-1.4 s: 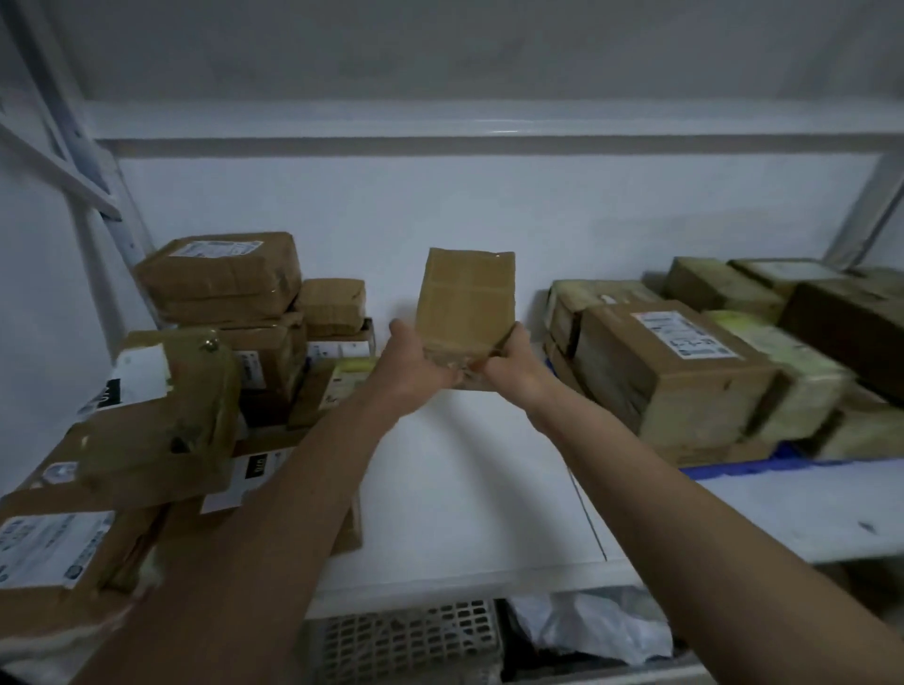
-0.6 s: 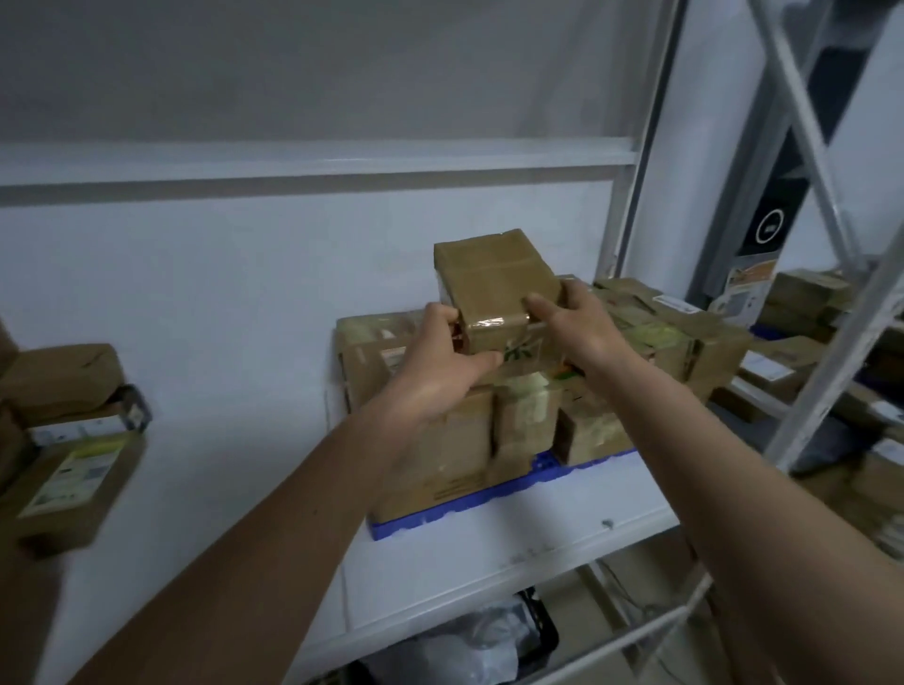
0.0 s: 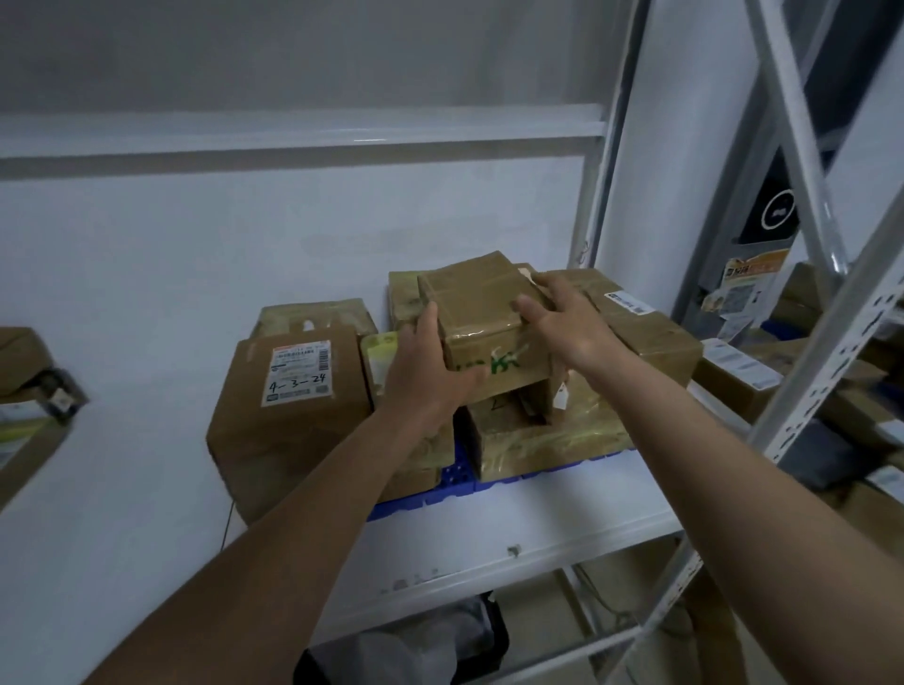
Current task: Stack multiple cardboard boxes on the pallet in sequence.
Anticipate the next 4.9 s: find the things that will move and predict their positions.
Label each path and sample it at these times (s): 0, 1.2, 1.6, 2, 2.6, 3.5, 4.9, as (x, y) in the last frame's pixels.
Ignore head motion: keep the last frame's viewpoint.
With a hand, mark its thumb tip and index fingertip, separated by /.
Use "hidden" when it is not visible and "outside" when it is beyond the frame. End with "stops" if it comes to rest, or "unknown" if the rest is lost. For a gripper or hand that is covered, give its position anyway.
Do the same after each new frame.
brown box with green lettering: (484, 325) (480, 369) stops
left hand: (490, 366)/(439, 303) (472, 406)/(454, 349) (485, 395)/(455, 341) (267, 392)/(239, 359) outside outside outside
right hand: (516, 293)/(530, 270) (509, 380)/(509, 341) (489, 374)/(495, 336) (312, 388)/(309, 346) outside outside outside

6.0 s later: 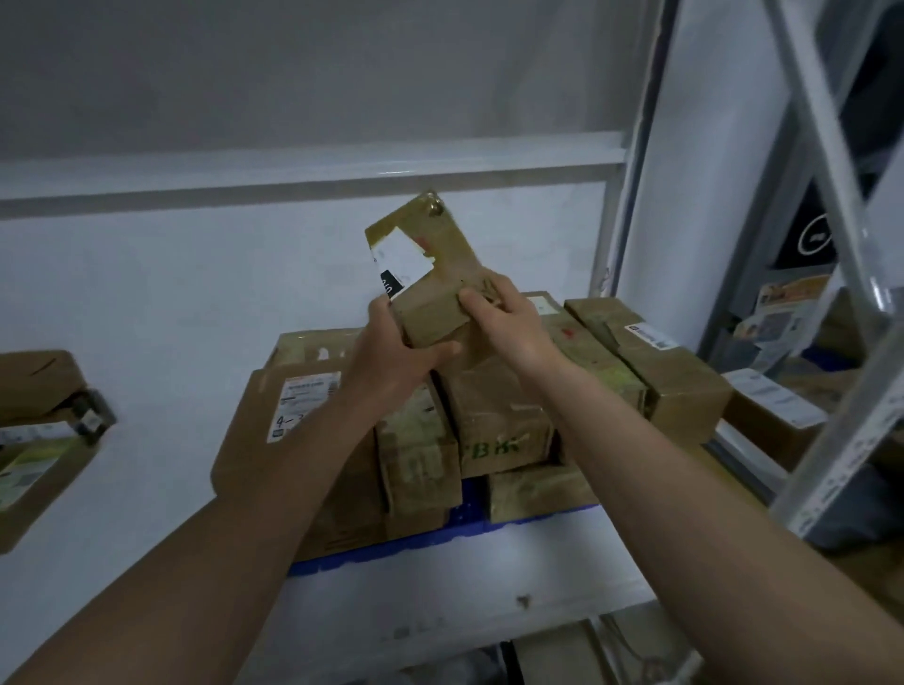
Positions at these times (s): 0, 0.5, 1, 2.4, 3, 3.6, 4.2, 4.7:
yellow-taped box with torn white label: (428, 271) (490, 281) (534, 279) (566, 290) (581, 288) stops
left hand: (461, 341)/(404, 296) (482, 276)/(415, 257) (506, 290)/(467, 270) (565, 284)/(512, 262) (434, 317)/(407, 298) outside outside outside
right hand: (464, 287)/(473, 273) (529, 311)/(523, 259) (583, 286)/(602, 223) (632, 275)/(640, 239) (472, 307)/(451, 276) outside outside outside

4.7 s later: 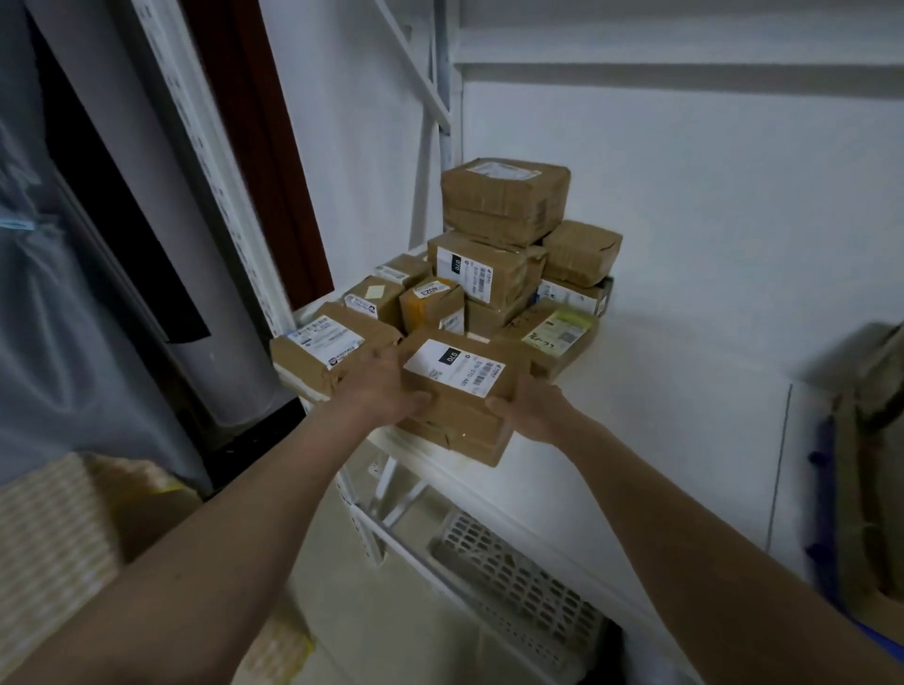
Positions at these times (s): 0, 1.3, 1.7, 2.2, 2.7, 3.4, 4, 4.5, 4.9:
flat brown box with 070 label on top: (459, 390) (708, 303) outside outside outside outside stops
crumpled box with red and white tape: (329, 349) (329, 349) (329, 349) (329, 349) (329, 349) (329, 349) (329, 349) (329, 349) (347, 356)
left hand: (431, 395)/(399, 344) (638, 329)/(641, 243) outside outside outside outside (664, 341)/(639, 301) (406, 361)/(400, 343) (336, 383)/(300, 319)
right hand: (488, 397)/(509, 377) (711, 320)/(819, 303) outside outside outside outside (694, 310)/(707, 252) (421, 344)/(441, 285) (347, 376)/(368, 337)

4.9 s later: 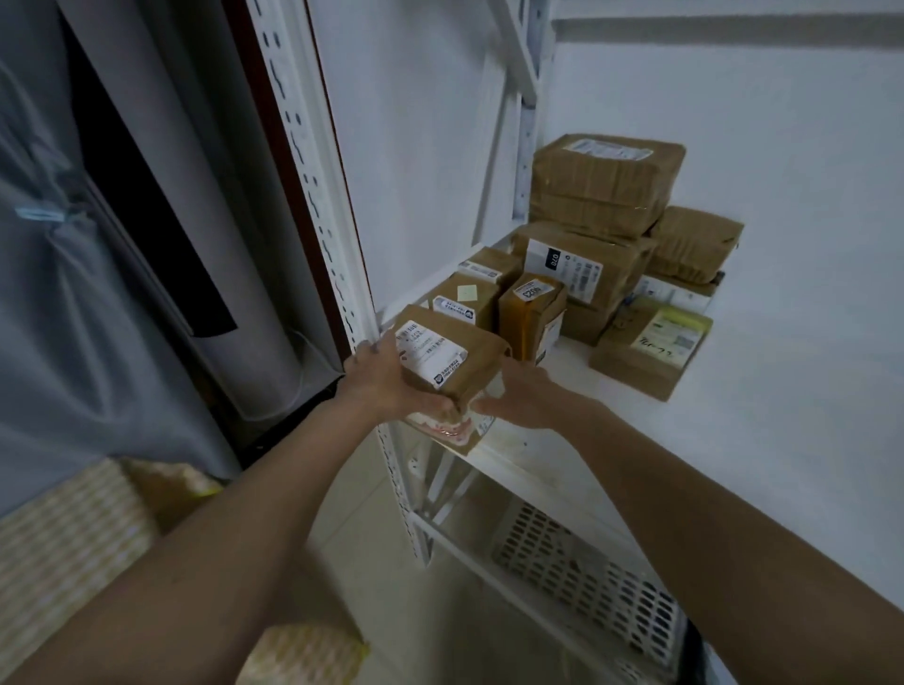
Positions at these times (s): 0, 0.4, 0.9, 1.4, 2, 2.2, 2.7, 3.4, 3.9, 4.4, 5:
crumpled box with red and white tape: (445, 370) (439, 377) (561, 406) outside outside outside outside outside stops
left hand: (457, 410)/(396, 330) (432, 408)/(394, 370) (560, 467)/(514, 416) outside unknown
right hand: (466, 401)/(478, 351) (438, 408)/(459, 408) (569, 442)/(626, 403) outside unknown

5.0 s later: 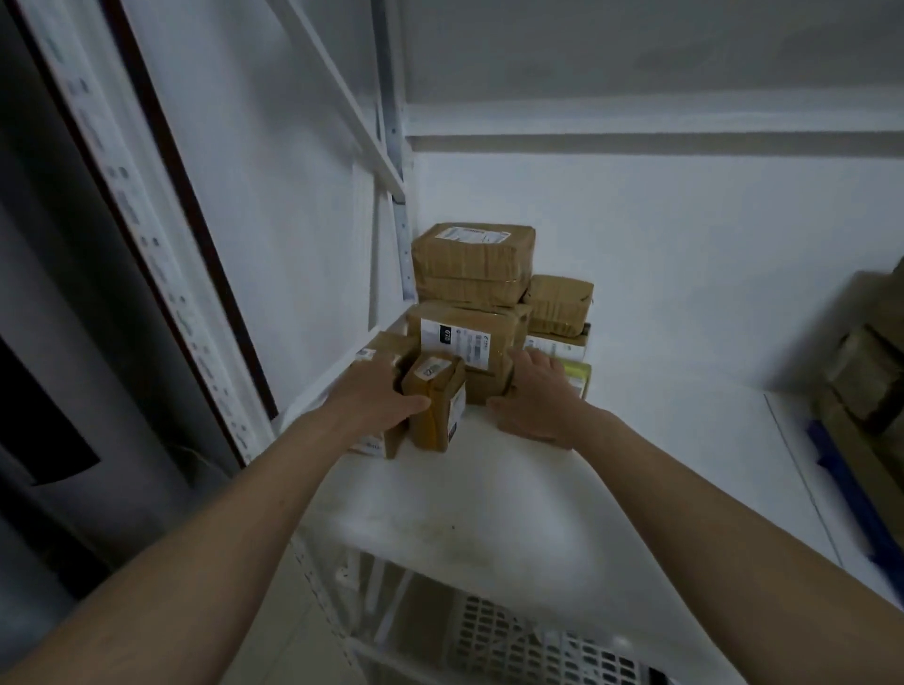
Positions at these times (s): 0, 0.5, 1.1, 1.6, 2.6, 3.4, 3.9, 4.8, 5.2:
creased brown box with narrow label: (473, 263) (471, 266) (494, 251) (598, 300) hidden hidden outside hidden hidden
left hand: (432, 396)/(404, 353) (454, 284)/(402, 258) (467, 280)/(436, 239) (537, 329)/(511, 291) unknown
right hand: (488, 399)/(507, 347) (496, 289)/(521, 261) (508, 279)/(545, 240) (617, 350)/(688, 298) unknown

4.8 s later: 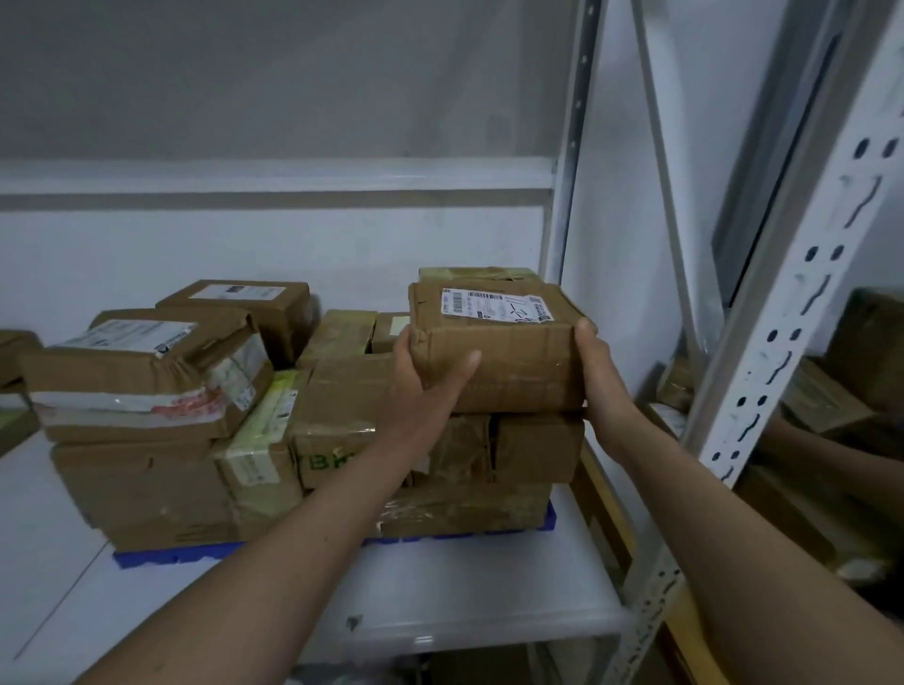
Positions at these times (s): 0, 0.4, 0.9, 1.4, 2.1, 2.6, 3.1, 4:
creased brown box with narrow label: (497, 343) (494, 343) (517, 353) stops
left hand: (485, 353)/(413, 318) (437, 314)/(391, 295) (230, 405)/(208, 335) outside outside outside outside outside
right hand: (579, 314)/(566, 327) (540, 321)/(587, 276) (265, 397)/(263, 325) outside outside outside outside outside

